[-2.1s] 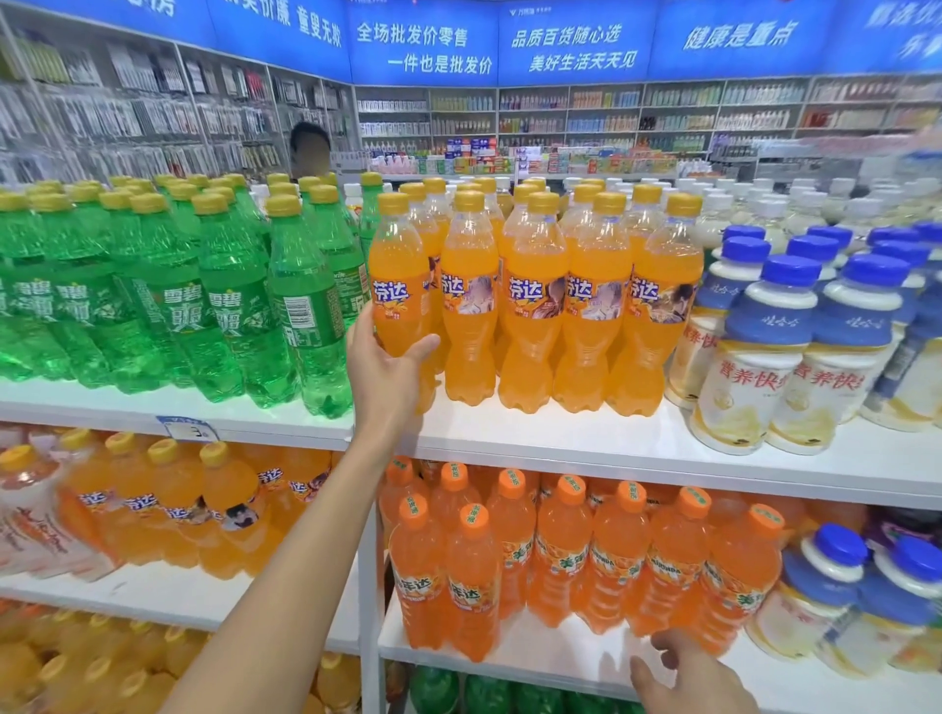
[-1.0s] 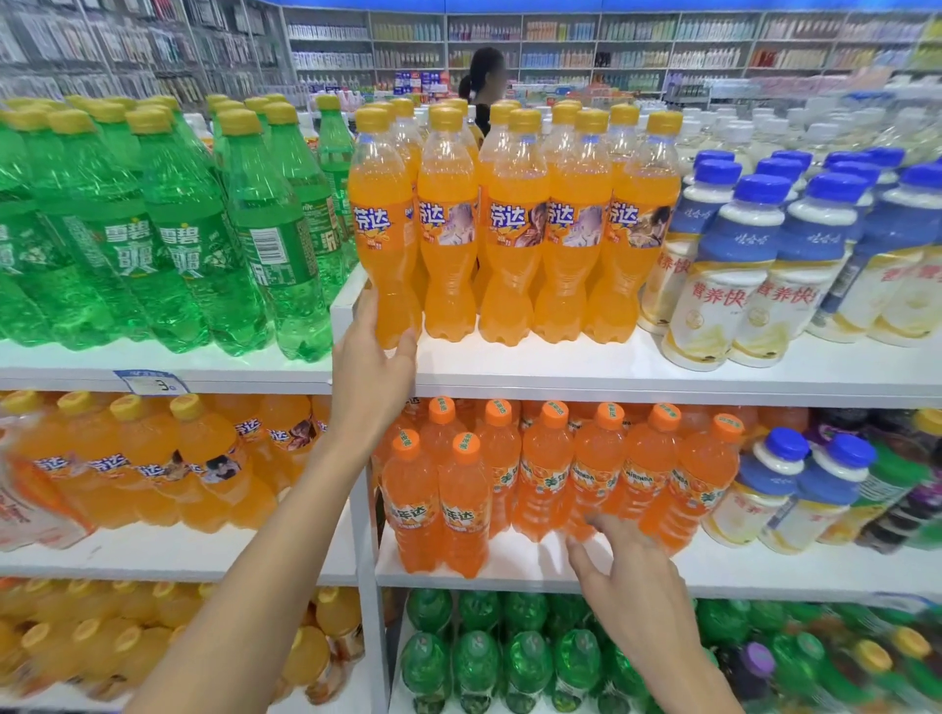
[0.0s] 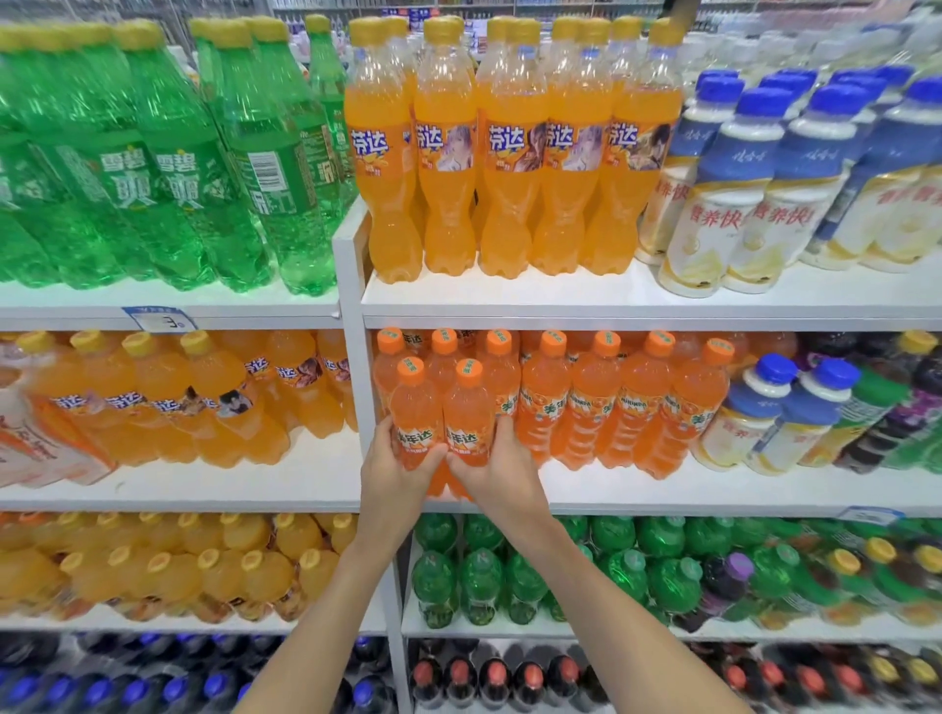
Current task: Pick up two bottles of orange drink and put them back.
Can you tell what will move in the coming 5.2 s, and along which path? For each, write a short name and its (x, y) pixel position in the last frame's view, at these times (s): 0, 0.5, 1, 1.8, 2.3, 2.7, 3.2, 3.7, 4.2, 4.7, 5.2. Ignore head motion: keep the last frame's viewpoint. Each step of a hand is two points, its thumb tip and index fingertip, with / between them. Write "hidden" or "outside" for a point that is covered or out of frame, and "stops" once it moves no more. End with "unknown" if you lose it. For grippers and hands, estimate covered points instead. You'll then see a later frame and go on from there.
orange Mirinda bottle with orange cap: (417, 427) (415, 427) (417, 428) (416, 428) (429, 433) (484, 437) (486, 434) (486, 436) (484, 435) (493, 432) (492, 433)
orange Mirinda bottle with orange cap: (468, 428) (468, 428) (468, 430) (467, 427) (482, 433) (539, 437) stops
left hand: (445, 442)/(411, 412) (443, 441)/(403, 418) (453, 443)/(409, 412) (444, 457)/(421, 428) (455, 464)/(431, 430) (506, 469)/(480, 435) (512, 463)/(485, 431) (513, 463)/(482, 432) (517, 463)/(479, 428) (569, 472)/(473, 410) (561, 473)/(477, 412)
right hand: (446, 451)/(482, 422) (446, 452)/(482, 433) (448, 463)/(489, 428) (447, 455)/(478, 431) (461, 461)/(487, 437) (517, 465)/(537, 441) (517, 460)/(538, 432) (516, 465)/(554, 423) (570, 458)/(615, 422) (661, 426)/(696, 397) (612, 477)/(641, 445)

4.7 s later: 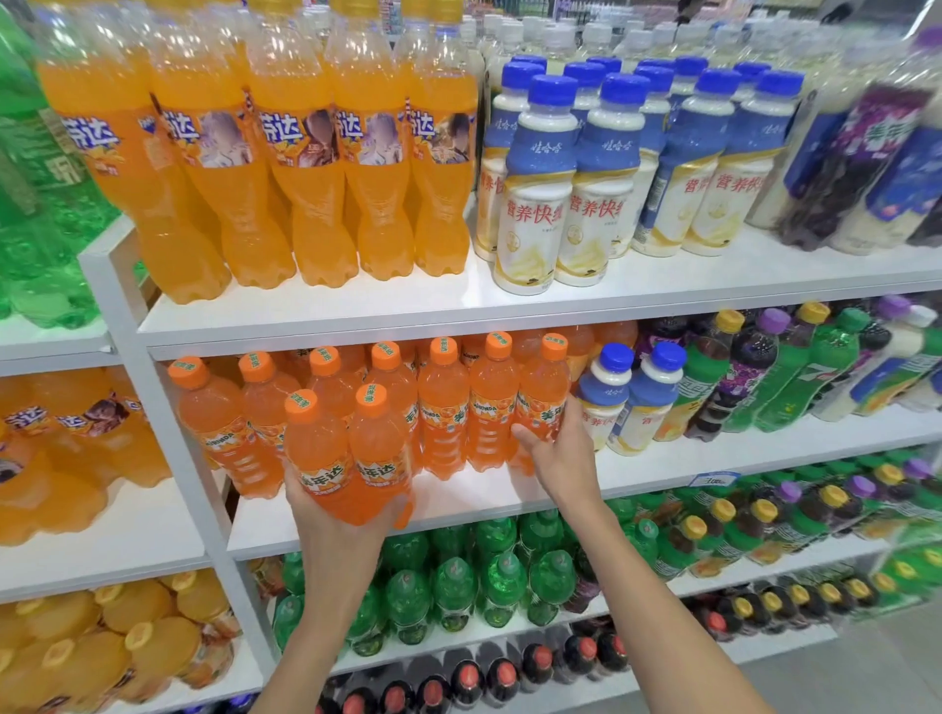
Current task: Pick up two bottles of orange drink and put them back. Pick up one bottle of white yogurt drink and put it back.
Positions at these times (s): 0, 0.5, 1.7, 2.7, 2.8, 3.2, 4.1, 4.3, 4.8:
orange Mirinda bottle with orange cap: (324, 464) (324, 465) (507, 452) (483, 452) (472, 452) (464, 446) (466, 455) (468, 455) (512, 464)
orange Mirinda bottle with orange cap: (381, 458) (381, 458) (584, 448) (567, 437) (558, 432) (553, 425) (577, 418) stops
white yogurt bottle with blue cap: (599, 397) (599, 397) (599, 397) (599, 397) (599, 397) (599, 397) (594, 403) (586, 407) (626, 425)
left hand: (413, 494)/(305, 440) (405, 496)/(310, 441) (540, 485)/(511, 445) (518, 477)/(490, 441) (511, 476)/(481, 440) (507, 465)/(470, 440) (510, 483)/(473, 447) (510, 484)/(478, 450) (554, 496)/(522, 477)
right hand: (515, 427)/(548, 392) (465, 489)/(498, 449) (547, 488)/(561, 450) (517, 475)/(533, 439) (509, 470)/(528, 438) (499, 463)/(534, 434) (563, 424)/(613, 406) (562, 425)/(591, 413) (610, 442)/(626, 423)

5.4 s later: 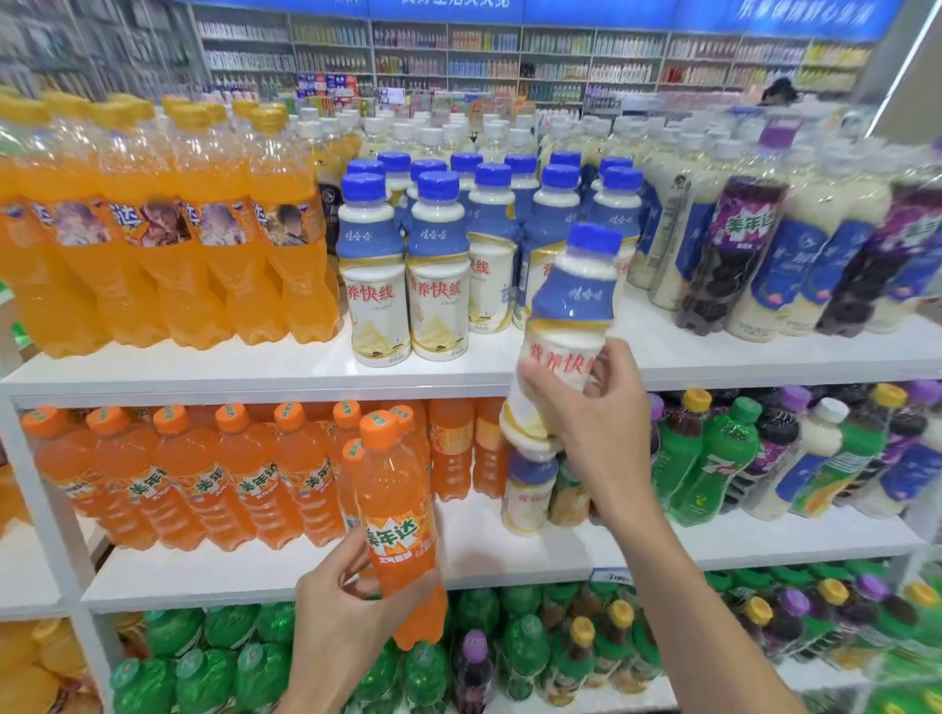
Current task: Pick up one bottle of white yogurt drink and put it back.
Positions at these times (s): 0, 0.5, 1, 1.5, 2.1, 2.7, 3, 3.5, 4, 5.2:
orange Mirinda bottle with orange cap: (397, 530) (396, 538) (397, 535) (418, 539) (427, 547) (426, 540) (448, 529) (467, 502) (456, 497) (314, 551)
white yogurt bottle with blue cap: (562, 339) (504, 276) stops
white yogurt bottle with blue cap: (530, 486) (530, 486) (530, 486) (530, 486) (526, 471) (509, 490) (539, 491) (612, 299) (566, 277) (567, 270)
left hand: (435, 584)/(408, 526) (437, 599)/(407, 530) (432, 596)/(407, 533) (450, 599)/(428, 541) (455, 608)/(435, 550) (458, 597)/(438, 540) (483, 589)/(462, 532) (498, 560)/(477, 503) (485, 550)/(466, 505) (356, 610)/(336, 552)
right hand: (525, 368)/(558, 354) (478, 294)/(508, 285) (469, 310)/(510, 286) (525, 454)/(551, 425) (489, 491)/(542, 474) (488, 499)/(514, 486) (513, 499)/(535, 470) (572, 312)/(605, 287) (540, 290)/(573, 265) (338, 536)/(378, 507)

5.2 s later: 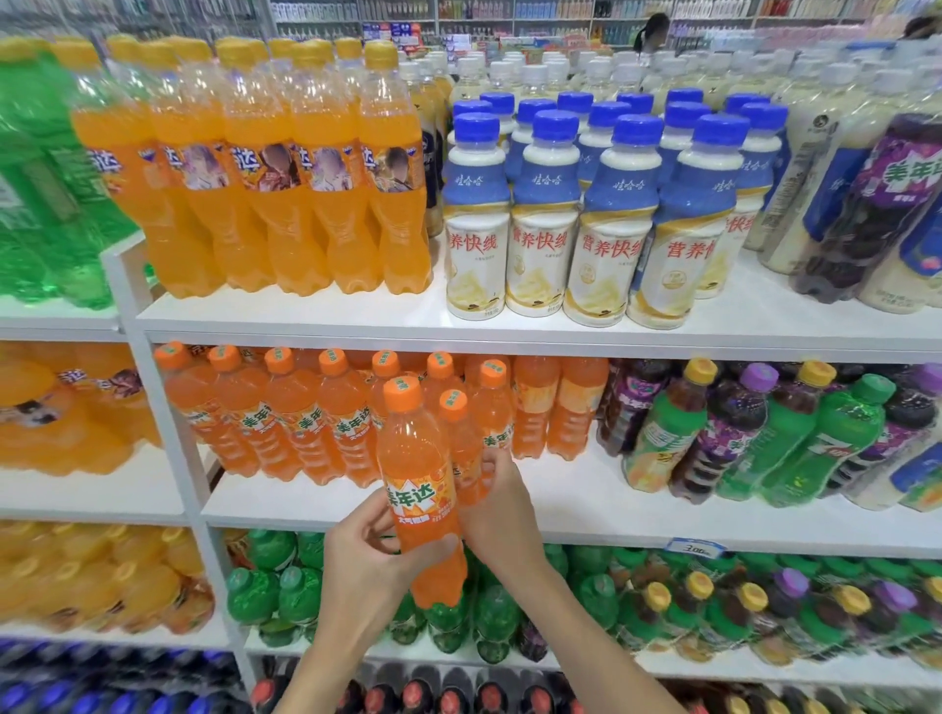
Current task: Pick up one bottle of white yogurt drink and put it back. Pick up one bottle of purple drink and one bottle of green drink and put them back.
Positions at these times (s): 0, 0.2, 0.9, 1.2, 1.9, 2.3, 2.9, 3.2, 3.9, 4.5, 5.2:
orange Mirinda bottle with orange cap: (419, 492) (406, 490) (519, 471) (561, 450) (545, 445) (541, 434) (539, 425) stops
orange Mirinda bottle with orange cap: (461, 449) (459, 448) (603, 469) (614, 443) (598, 443) (591, 429) stops
left hand: (455, 549)/(437, 494) (446, 547)/(424, 494) (556, 513)/(521, 457) (588, 487)/(563, 445) (565, 487)/(536, 461) (556, 480)/(529, 469) (548, 470)/(534, 467) (554, 464)/(517, 447) (562, 529)/(533, 503) (537, 652)/(506, 607) (632, 700)/(578, 650)
right hand: (433, 480)/(468, 457) (425, 479)/(468, 465) (569, 496)/(602, 461) (579, 469)/(610, 437) (578, 481)/(603, 446) (578, 471)/(596, 435) (580, 470)/(595, 434) (581, 471)/(599, 428) (604, 523)/(614, 491) (631, 647)/(649, 601) (747, 695)/(754, 636)

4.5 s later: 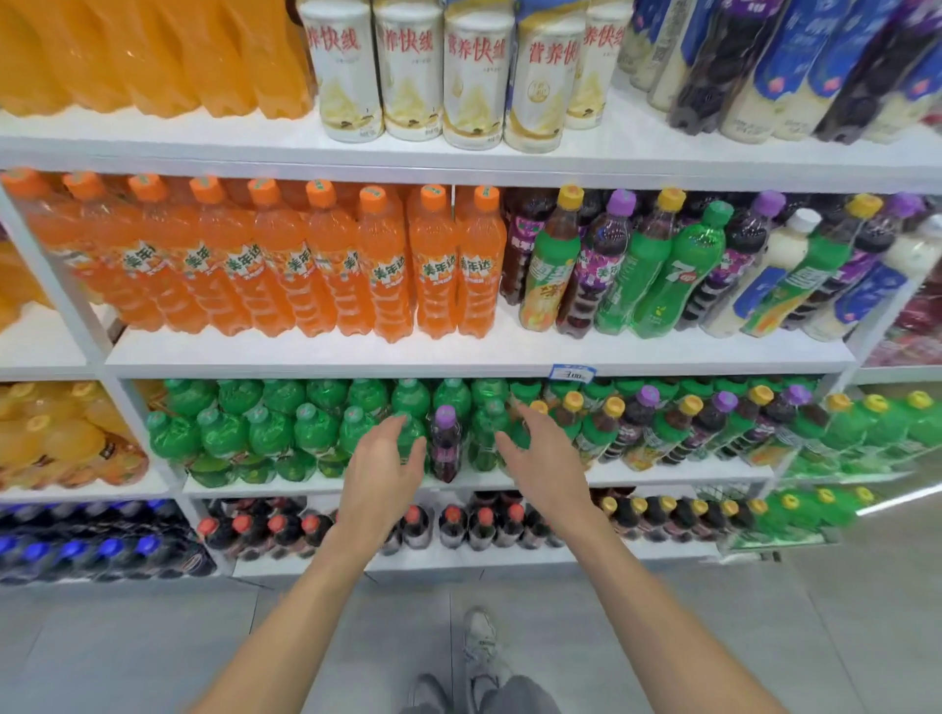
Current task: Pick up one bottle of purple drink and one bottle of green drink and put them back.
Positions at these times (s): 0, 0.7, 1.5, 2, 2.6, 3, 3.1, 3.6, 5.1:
green tea bottle with yellow cap: (551, 261) (551, 261) (551, 261) (550, 255) (523, 259) (531, 273) (539, 287) (606, 396) (749, 504)
left hand: (422, 442)/(401, 416) (496, 467)/(459, 442) (470, 428)/(425, 404) (459, 414)/(417, 391) (462, 430)/(421, 408) (461, 434)/(418, 414) (461, 437)/(420, 415) (494, 471)/(462, 441) (662, 430)/(643, 407)
right hand: (499, 432)/(522, 405) (584, 456)/(601, 422) (572, 332)/(602, 295) (538, 235)/(583, 203) (509, 264)/(539, 242) (514, 288)/(540, 270) (521, 302)/(546, 282) (593, 412)/(616, 384) (749, 509)/(768, 484)

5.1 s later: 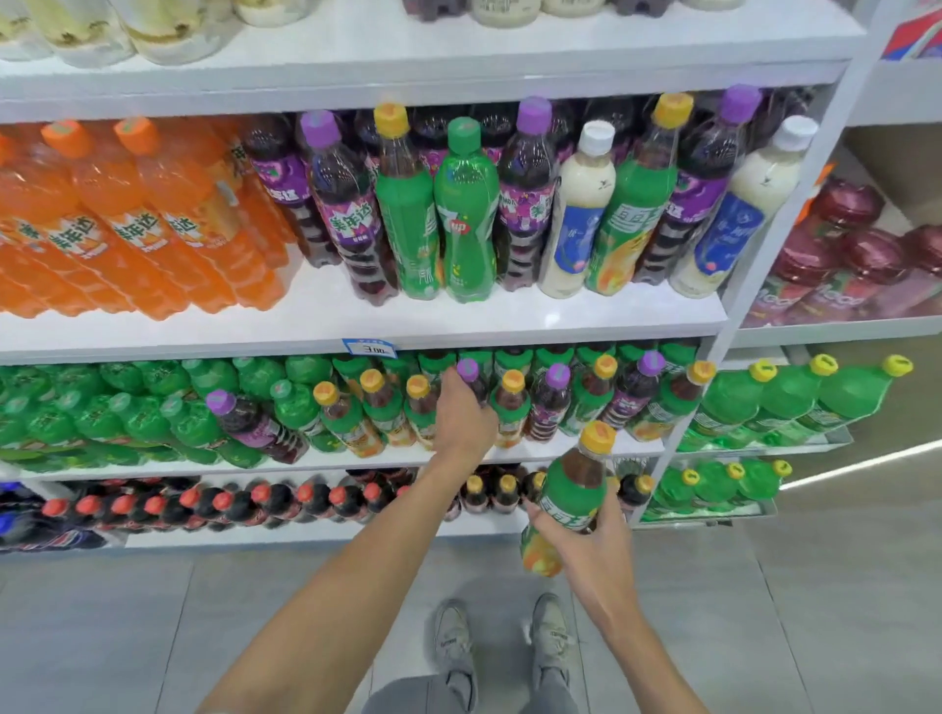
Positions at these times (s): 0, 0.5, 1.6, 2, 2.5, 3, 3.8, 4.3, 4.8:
green tea bottle with yellow cap: (568, 498) (562, 457) (548, 447) (519, 457) (473, 444) (468, 435) (468, 418) (472, 405) (475, 404)
purple grape soda bottle: (468, 389) (473, 391) (467, 440) (404, 486) (361, 483) (358, 502) (353, 507) (345, 502) (338, 504)
left hand: (483, 411)/(467, 383) (481, 415)/(463, 383) (496, 460)/(461, 412) (436, 510)/(401, 457) (383, 508)/(357, 452) (380, 522)/(352, 478) (375, 531)/(350, 491) (367, 526)/(341, 486) (360, 528)/(332, 489)
right hand: (530, 513)/(561, 482) (526, 481)/(554, 447) (518, 472)/(540, 434) (487, 483)/(515, 446) (445, 463)/(471, 436) (441, 448)/(472, 426) (416, 441)/(483, 424) (422, 435)/(473, 421) (451, 439)/(478, 440)

